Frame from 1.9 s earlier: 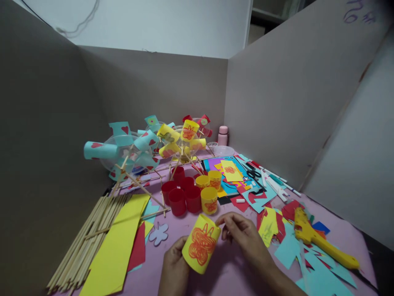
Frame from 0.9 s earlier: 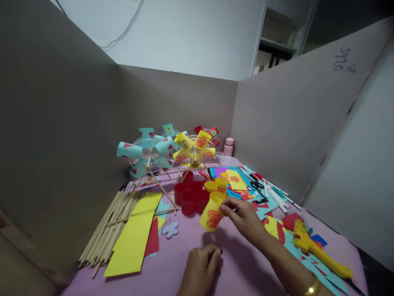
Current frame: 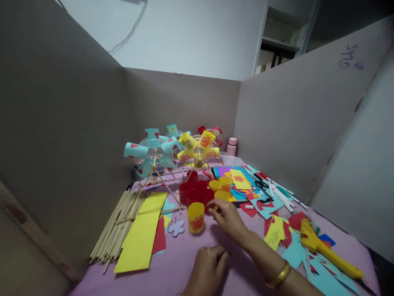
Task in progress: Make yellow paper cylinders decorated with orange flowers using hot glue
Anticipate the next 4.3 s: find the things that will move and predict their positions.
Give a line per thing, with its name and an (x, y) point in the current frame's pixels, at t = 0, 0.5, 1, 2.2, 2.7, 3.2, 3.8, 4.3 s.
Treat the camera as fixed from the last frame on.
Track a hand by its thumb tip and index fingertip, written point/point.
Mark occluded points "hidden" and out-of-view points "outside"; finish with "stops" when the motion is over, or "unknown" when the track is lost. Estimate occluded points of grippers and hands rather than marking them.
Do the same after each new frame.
yellow paper cylinder with orange drawing: (196, 218) (196, 218) (203, 218) (210, 225) (209, 225) (208, 224) (209, 221) (203, 214)
black-handled scissors: (262, 187) (262, 187) (262, 187) (262, 187) (261, 182) (259, 182) (259, 181) (239, 224)
left hand: (225, 254)/(228, 274) (211, 235)/(213, 241) (188, 218)/(190, 215) unknown
right hand: (211, 210)/(205, 210) (216, 211)/(210, 206) (214, 223)/(213, 226) (223, 240)/(219, 230) (259, 178)/(261, 175) (257, 180)/(258, 178) (257, 186)/(255, 182) (232, 229)/(230, 215)

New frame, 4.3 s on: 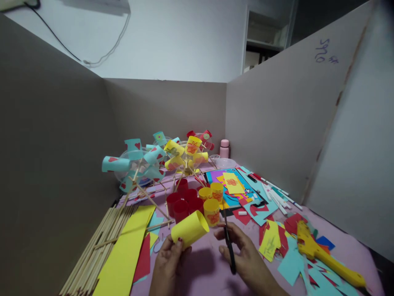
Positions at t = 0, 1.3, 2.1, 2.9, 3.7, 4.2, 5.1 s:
yellow paper cylinder with orange drawing: (190, 230) (211, 242) (199, 239) (195, 237) (215, 248) (215, 248) (209, 247)
black-handled scissors: (228, 238) (239, 232) (236, 235) (231, 244) (239, 233) (240, 228) (234, 236)
left hand: (184, 237)/(181, 230) (210, 251)/(209, 249) (193, 242)/(188, 237) (190, 239)/(184, 238) (203, 249)/(205, 270) (208, 256)/(210, 255) (204, 248)/(205, 251)
right hand: (219, 247)/(218, 229) (223, 235)/(229, 223) (223, 240)/(223, 223) (219, 250)/(216, 232) (224, 238)/(229, 224) (227, 232)/(230, 222) (221, 245)/(224, 229)

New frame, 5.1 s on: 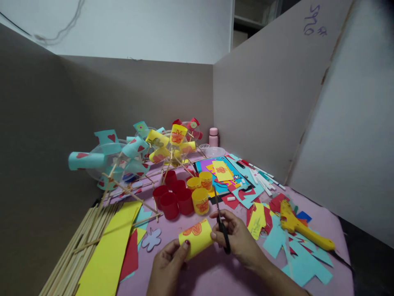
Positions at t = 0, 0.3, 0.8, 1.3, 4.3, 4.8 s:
yellow paper cylinder with orange drawing: (196, 238) (197, 239) (197, 239) (192, 247) (198, 239) (188, 238)
black-handled scissors: (222, 224) (226, 219) (223, 220) (212, 238) (223, 222) (223, 224)
left hand: (191, 240)/(194, 242) (190, 238)/(192, 244) (193, 241)/(194, 244) (204, 251)/(205, 239) unknown
right hand: (208, 236)/(212, 219) (211, 227)/(215, 213) (209, 230)/(214, 215) (200, 250)/(204, 230) (208, 244)/(210, 224) (208, 242)/(211, 223)

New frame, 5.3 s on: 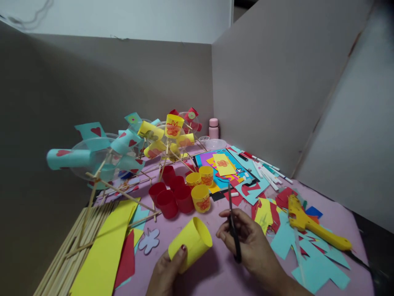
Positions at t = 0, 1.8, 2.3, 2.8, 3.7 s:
yellow paper cylinder with orange drawing: (190, 244) hidden hidden (189, 239) (166, 236)
black-handled scissors: (233, 224) (258, 161) (255, 164) (257, 169) (257, 169)
right hand: (214, 237)/(219, 219) (251, 161)/(252, 160) (252, 166)/(252, 162) (203, 211)/(205, 217) (174, 230)/(171, 234)

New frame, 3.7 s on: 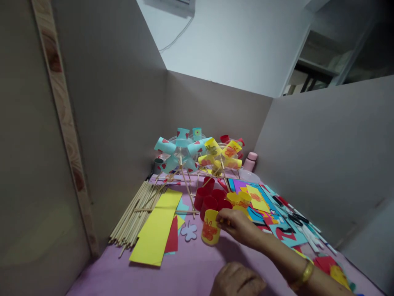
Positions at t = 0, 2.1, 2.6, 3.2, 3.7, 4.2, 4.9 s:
yellow paper cylinder with orange drawing: (211, 228) (215, 220) stops
yellow paper strip with orange drawing: (257, 198) (256, 191) (272, 218) outside outside outside (258, 283)
right hand: (220, 226)/(217, 228) (260, 196)/(260, 194) (311, 240)/(294, 245) outside outside/(272, 289) outside outside

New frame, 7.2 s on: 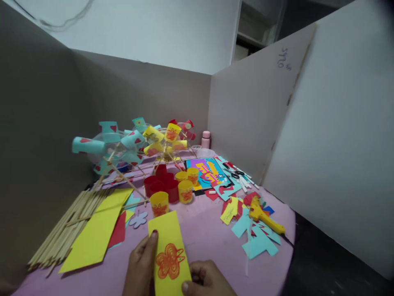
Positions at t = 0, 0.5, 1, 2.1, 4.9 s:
yellow paper strip with orange drawing: (170, 258) (169, 258) (168, 258) (188, 256) outside

